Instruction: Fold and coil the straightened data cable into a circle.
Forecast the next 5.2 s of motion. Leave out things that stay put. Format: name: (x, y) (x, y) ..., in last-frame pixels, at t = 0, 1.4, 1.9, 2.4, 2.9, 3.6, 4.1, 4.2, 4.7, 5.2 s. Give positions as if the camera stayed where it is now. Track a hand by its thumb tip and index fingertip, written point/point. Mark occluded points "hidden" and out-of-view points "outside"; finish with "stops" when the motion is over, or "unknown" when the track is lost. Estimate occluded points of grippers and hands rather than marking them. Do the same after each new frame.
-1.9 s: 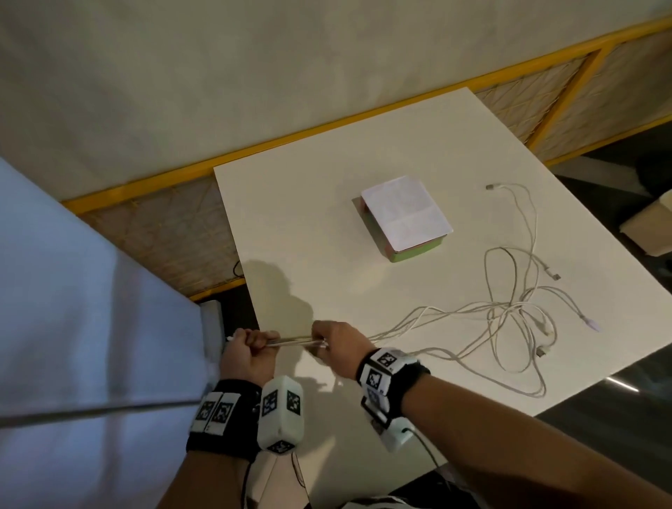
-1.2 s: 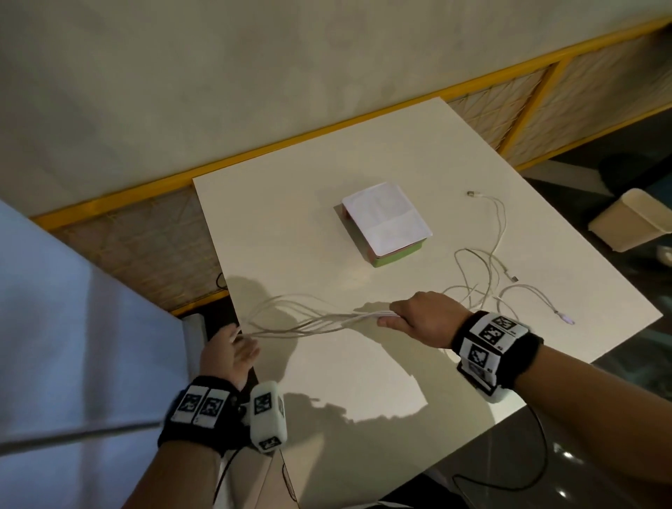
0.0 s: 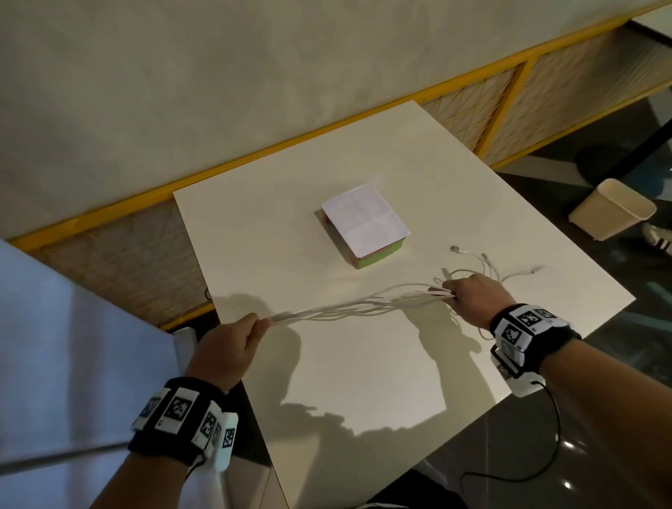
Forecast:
bundle of white data cables: (383, 301) (386, 300) (374, 306) (370, 310) (366, 307) (365, 304) (382, 326) (381, 327) (432, 305) (391, 305)
left hand: (270, 325)/(254, 341) (348, 301)/(325, 319) (313, 287)/(294, 308) (298, 283)/(280, 304) (327, 297)/(306, 319) (312, 306)/(289, 327) (340, 320)/(312, 340) (346, 322)/(325, 343) (359, 332)/(355, 342) (334, 333)/(319, 351)
right hand: (438, 292)/(452, 300) (417, 296)/(407, 278) (444, 315)/(428, 312) (439, 342)/(436, 346) (412, 317)/(411, 285) (389, 306)/(414, 314) (443, 334)/(435, 282) (404, 343)/(395, 271) (347, 330)/(351, 312) (422, 277)/(443, 279)

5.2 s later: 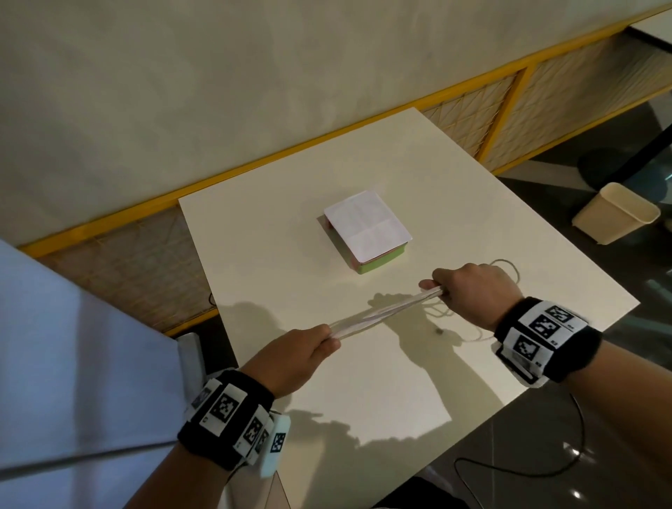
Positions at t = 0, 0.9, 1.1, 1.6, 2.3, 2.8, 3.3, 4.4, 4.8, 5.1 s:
bundle of white data cables: (394, 310) (357, 306) (363, 311) (363, 330) (359, 339) (501, 330) (500, 332) (340, 321) (330, 304) (326, 313)
left hand: (337, 337)/(322, 355) (352, 321)/(327, 328) (330, 327)/(304, 337) (350, 331)/(340, 330) (326, 329)/(309, 340) (343, 354)/(342, 356) (342, 373)/(339, 336) (341, 337)/(329, 354) (358, 349)/(344, 326) (364, 341)/(353, 325)
right hand: (424, 281)/(445, 283) (364, 300)/(378, 294) (385, 302)/(405, 303) (372, 346)/(356, 282) (383, 340)/(410, 347) (353, 358)/(351, 339) (348, 357)/(368, 366) (344, 315)/(378, 325) (337, 300)/(352, 311) (325, 290)/(346, 297)

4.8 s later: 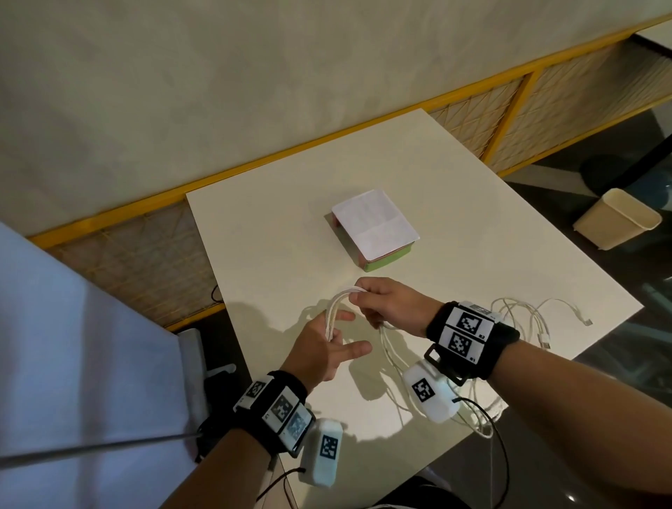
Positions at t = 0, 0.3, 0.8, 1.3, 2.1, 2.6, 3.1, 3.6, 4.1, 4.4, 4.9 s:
bundle of white data cables: (341, 299) (337, 308) (347, 308) (345, 308) (324, 304) (348, 337) (352, 345) (354, 342) (350, 330) (345, 313) (328, 325)
left hand: (368, 345)/(354, 322) (375, 337)/(364, 321) (364, 320)/(355, 325) (359, 306)/(363, 317) (337, 302)/(329, 322) (372, 355)/(353, 347) (366, 351)/(351, 371) (378, 357)/(371, 361) (375, 350)/(377, 350) (362, 325)/(368, 332) (348, 318)/(349, 341)
right hand: (348, 296)/(364, 306) (337, 286)/(359, 292) (353, 276)/(365, 285) (342, 274)/(350, 290) (356, 379)/(371, 387) (376, 339)/(362, 323) (354, 334)/(350, 292) (368, 317)/(345, 299) (356, 308)/(336, 296) (350, 311)/(335, 268) (340, 394)/(330, 362)

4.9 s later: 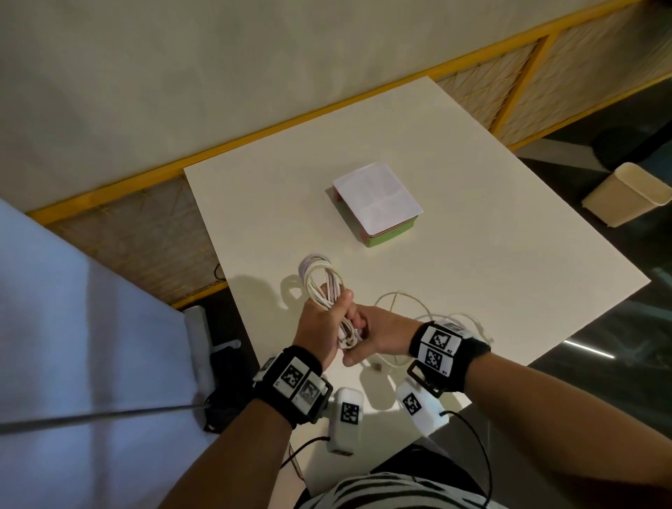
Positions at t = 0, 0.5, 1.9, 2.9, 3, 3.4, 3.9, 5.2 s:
bundle of white data cables: (329, 297) (331, 301) (358, 326) (351, 304) (349, 305) (333, 288) (313, 288) (342, 320)
left hand: (349, 291)/(349, 313) (365, 312)/(341, 316) (369, 351)/(356, 349) (381, 311)/(384, 320) (377, 307)/(380, 316) (355, 284)/(360, 301) (336, 284)/(334, 295) (367, 334)/(359, 353)
right hand: (340, 365)/(331, 334) (385, 335)/(390, 335) (371, 304)/(352, 293) (348, 279)/(324, 263) (349, 292)/(326, 251) (349, 349)/(338, 322) (372, 348)/(387, 355) (362, 307)/(359, 280)

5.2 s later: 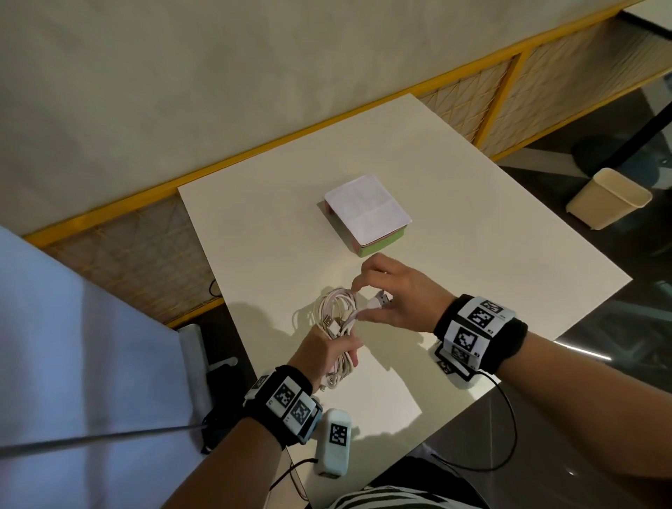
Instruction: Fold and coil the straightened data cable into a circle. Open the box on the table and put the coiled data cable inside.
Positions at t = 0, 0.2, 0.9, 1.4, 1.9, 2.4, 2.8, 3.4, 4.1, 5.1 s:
bundle of white data cables: (337, 327) (337, 330) (330, 337) (316, 323) (318, 268) (330, 233) (346, 231) (346, 230) (353, 232) (393, 249)
green box drawer: (381, 244) (381, 244) (381, 244) (381, 244) (381, 244) (385, 237) (388, 232) (399, 241) (418, 213) (418, 213)
left hand: (363, 341)/(355, 359) (365, 331)/(362, 339) (345, 351)/(340, 362) (331, 335)/(321, 351) (333, 277)/(329, 293) (347, 237)/(345, 255) (366, 235)/(361, 248) (367, 238)/(365, 249) (365, 239)/(353, 250) (392, 264)/(397, 276)
right hand: (356, 314)/(352, 287) (351, 312)/(343, 279) (354, 322)/(331, 294) (379, 311)/(378, 283) (396, 249)/(393, 255) (388, 238)/(391, 245) (391, 238)/(390, 244) (408, 261)/(409, 278) (418, 249)/(425, 232) (390, 252)/(396, 273)

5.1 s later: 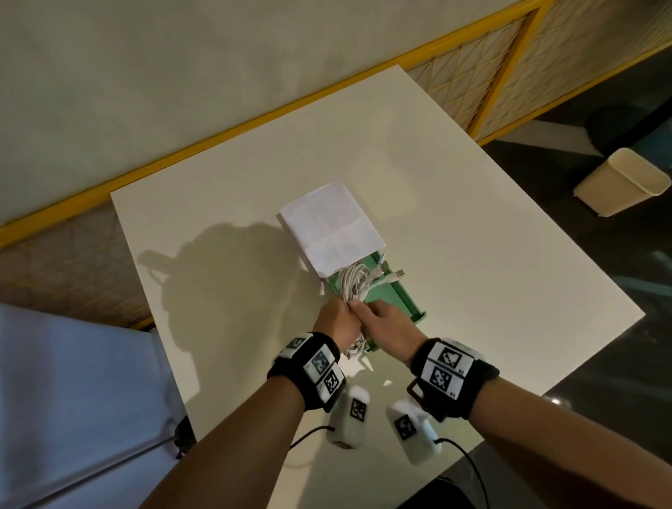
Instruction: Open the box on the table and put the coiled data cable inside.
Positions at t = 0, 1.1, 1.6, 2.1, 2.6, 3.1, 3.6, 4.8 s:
bundle of white data cables: (356, 289) (376, 288) (366, 292) (361, 292) (363, 299) (357, 309) (361, 281) (364, 277)
left hand: (355, 306)/(361, 319) (396, 349)/(377, 302) (369, 331)/(374, 318) (343, 305)/(340, 290) (358, 328)/(359, 290) (354, 335)/(351, 309) (345, 309)/(338, 277) (348, 287)/(350, 281)
right hand: (349, 299)/(359, 318) (363, 289)/(376, 305) (355, 299)/(368, 316) (379, 300)/(382, 295) (381, 298)/(380, 292) (378, 304)/(376, 295) (385, 285)/(386, 280) (382, 287)/(386, 280)

